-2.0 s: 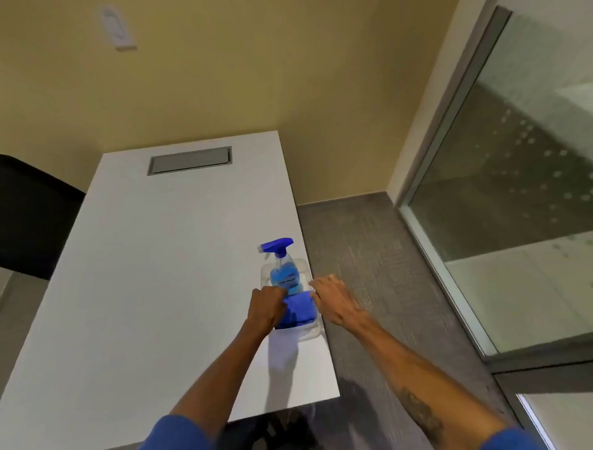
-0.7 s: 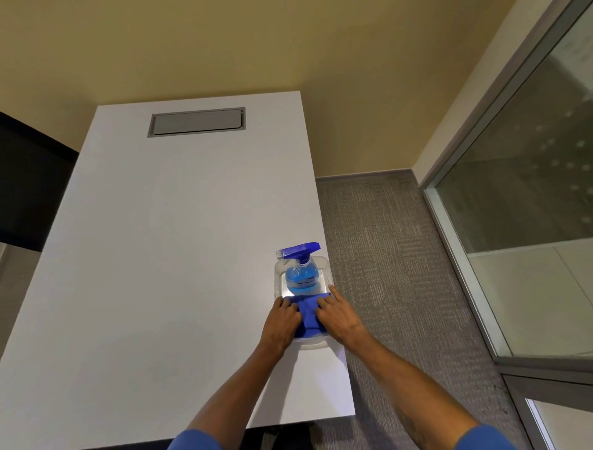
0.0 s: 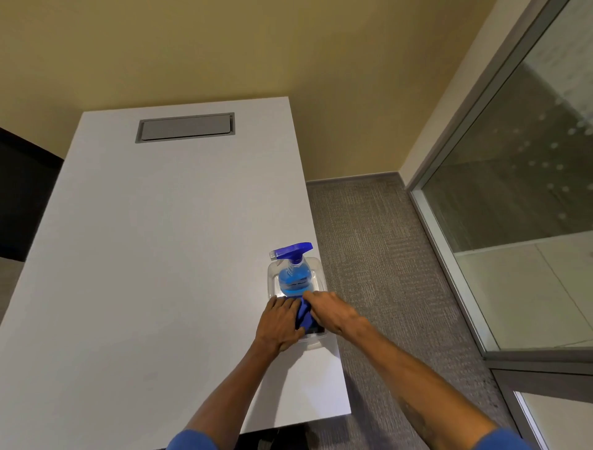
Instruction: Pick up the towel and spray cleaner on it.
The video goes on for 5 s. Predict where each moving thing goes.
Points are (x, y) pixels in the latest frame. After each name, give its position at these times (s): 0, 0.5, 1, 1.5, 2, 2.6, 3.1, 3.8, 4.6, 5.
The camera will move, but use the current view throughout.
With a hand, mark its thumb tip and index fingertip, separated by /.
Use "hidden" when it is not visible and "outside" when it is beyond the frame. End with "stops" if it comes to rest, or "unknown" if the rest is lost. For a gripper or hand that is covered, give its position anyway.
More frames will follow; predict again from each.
blue microfiber towel: (305, 315) (307, 316) (306, 306) (331, 338) (414, 418) (367, 370) (263, 342) (217, 316) (288, 277) (327, 287)
spray bottle of blue cleaner: (294, 272) (294, 272) (294, 272) (294, 272) (294, 272) (294, 272) (294, 272) (293, 291) outside outside
left hand: (310, 320)/(301, 297) (316, 320)/(305, 295) (291, 313)/(293, 299) (307, 301)/(324, 292) (282, 351)/(377, 261) (341, 332)/(362, 301) (225, 307)/(261, 300) (174, 284)/(217, 277) (252, 237)/(284, 238) (297, 239)/(334, 242)
right hand: (315, 308)/(311, 303) (312, 307)/(306, 304) (320, 297)/(318, 296) (358, 304)/(345, 294) (509, 316)/(458, 299) (396, 267)/(376, 265) (312, 286)/(318, 254) (287, 274)/(298, 265) (374, 330)/(369, 287) (362, 343)/(362, 344)

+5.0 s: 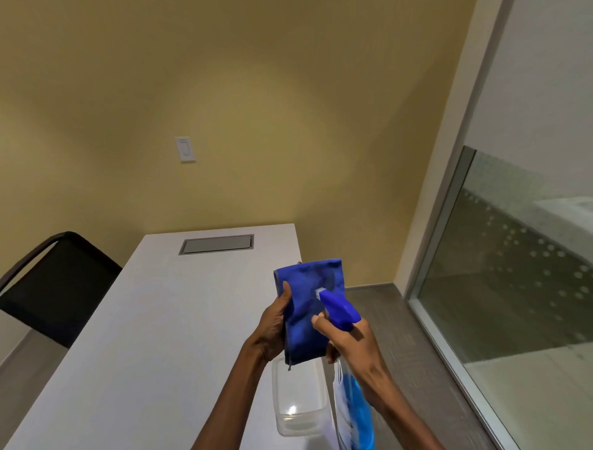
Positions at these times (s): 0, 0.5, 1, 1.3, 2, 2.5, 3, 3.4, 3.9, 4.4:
blue microfiber towel: (306, 311) (316, 315) (313, 315) (312, 312) (310, 311) (287, 309) (251, 306) (262, 297) (273, 300) (352, 314)
spray bottle of blue cleaner: (350, 380) (370, 397) (374, 403) (386, 404) (367, 407) (319, 356) (290, 335) (285, 332) (294, 342) (336, 354)
left hand: (289, 283)/(311, 291) (293, 288)/(319, 291) (287, 287)/(313, 292) (280, 283)/(307, 287) (281, 284)/(307, 288) (257, 286)/(282, 287) (225, 285)/(244, 279) (241, 271)/(252, 270) (247, 278)/(269, 272) (323, 285)/(345, 289)
right hand: (316, 319)/(319, 325) (329, 322)/(333, 335) (332, 318)/(335, 332) (353, 311)/(357, 333) (335, 323)/(339, 341) (311, 324)/(317, 308) (296, 334)/(299, 321) (303, 311)/(289, 324) (312, 319)/(305, 315) (391, 330)/(375, 324)

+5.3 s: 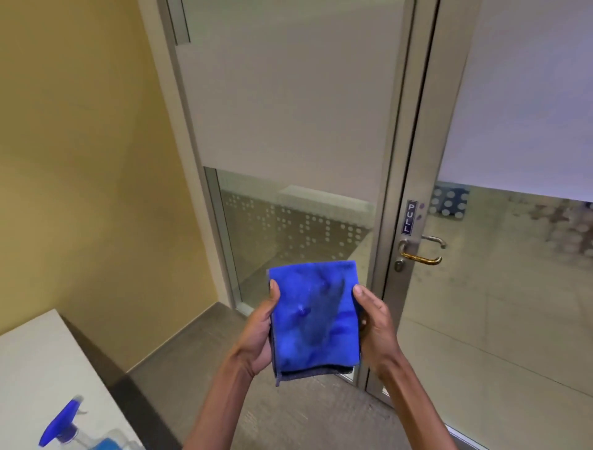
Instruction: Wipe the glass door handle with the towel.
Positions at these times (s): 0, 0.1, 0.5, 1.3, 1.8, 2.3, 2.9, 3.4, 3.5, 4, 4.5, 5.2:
blue microfiber towel: (315, 320) (342, 318) (397, 303) (394, 252) (407, 257) (422, 244) (430, 237) (412, 215) (413, 217) (413, 228) (413, 234) (450, 246)
left hand: (286, 282)/(320, 291) (310, 280)/(346, 290) (367, 262)/(400, 278) (375, 204)/(391, 211) (394, 185)/(399, 164) (398, 151)/(402, 128) (404, 155)/(404, 126) (405, 154)/(405, 126) (404, 154)/(404, 125) (405, 154)/(405, 125) (405, 153)/(407, 126) (406, 155)/(410, 128)
right hand: (352, 288)/(339, 293) (378, 288)/(361, 290) (431, 283)/(401, 277) (420, 240)/(394, 236) (433, 246)/(408, 239) (436, 235)/(421, 233) (431, 227)/(428, 235) (404, 214)/(413, 197) (404, 217)/(411, 202) (405, 233)/(405, 220) (405, 241)/(403, 229) (461, 228)/(452, 234)

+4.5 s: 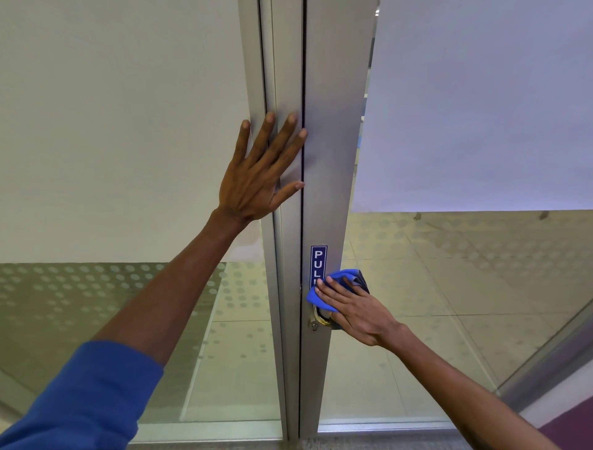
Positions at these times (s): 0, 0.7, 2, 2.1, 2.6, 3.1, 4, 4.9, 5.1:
blue microfiber towel: (337, 292) (411, 319) (347, 318) (348, 317) (362, 318) (358, 331) (349, 327) (337, 320) (339, 320)
right hand: (331, 310)/(319, 287) (422, 290)/(398, 291) (324, 336)/(310, 325) (328, 338)/(312, 328) (352, 335)/(335, 332) (356, 334)/(342, 334) (335, 336)/(333, 336) (323, 343)/(314, 329) (332, 346)/(323, 335)

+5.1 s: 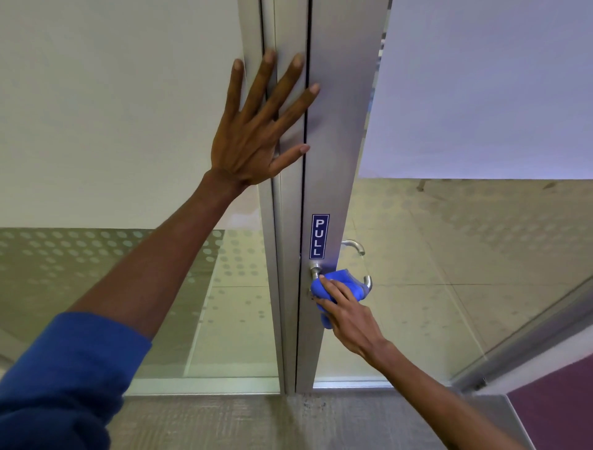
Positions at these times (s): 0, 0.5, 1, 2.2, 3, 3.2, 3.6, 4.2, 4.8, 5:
blue microfiber towel: (338, 289) (359, 289) (360, 297) (312, 298) (321, 364) (325, 361) (329, 365) (401, 429) outside outside
left hand: (310, 139)/(310, 78) (308, 139)/(309, 79) (310, 140)/(310, 77) (311, 139)/(308, 76) (303, 158)/(303, 96) (297, 203)/(292, 147) (289, 297)/(282, 257) (364, 409)/(364, 392) outside outside
right hand: (331, 315)/(322, 304) (365, 305)/(347, 300) (359, 312)/(348, 307) (300, 314)/(295, 292) (345, 335)/(331, 331) (360, 333)/(341, 324) (353, 344)/(333, 335) (434, 413)/(403, 398) outside outside

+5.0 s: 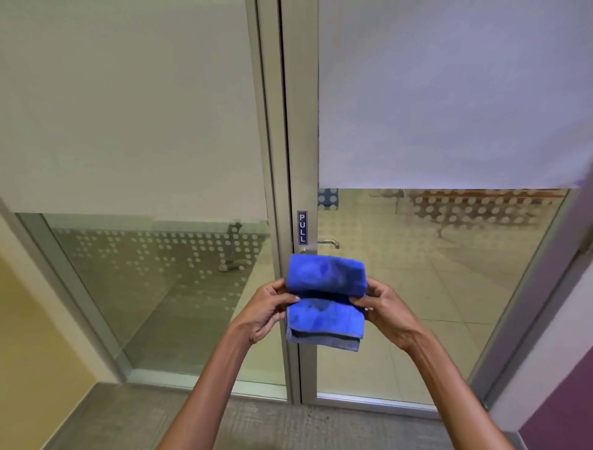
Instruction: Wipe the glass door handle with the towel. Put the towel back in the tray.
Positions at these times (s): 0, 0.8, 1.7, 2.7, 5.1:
blue microfiber towel: (326, 302) (303, 303) (290, 322) (185, 416) outside
left hand: (298, 300)/(305, 283) (270, 286)/(284, 295) (267, 317)/(270, 309) (151, 445)/(143, 440) outside
right hand: (351, 304)/(341, 287) (333, 296)/(326, 299) (313, 305)/(322, 286) (220, 391)/(205, 389) outside

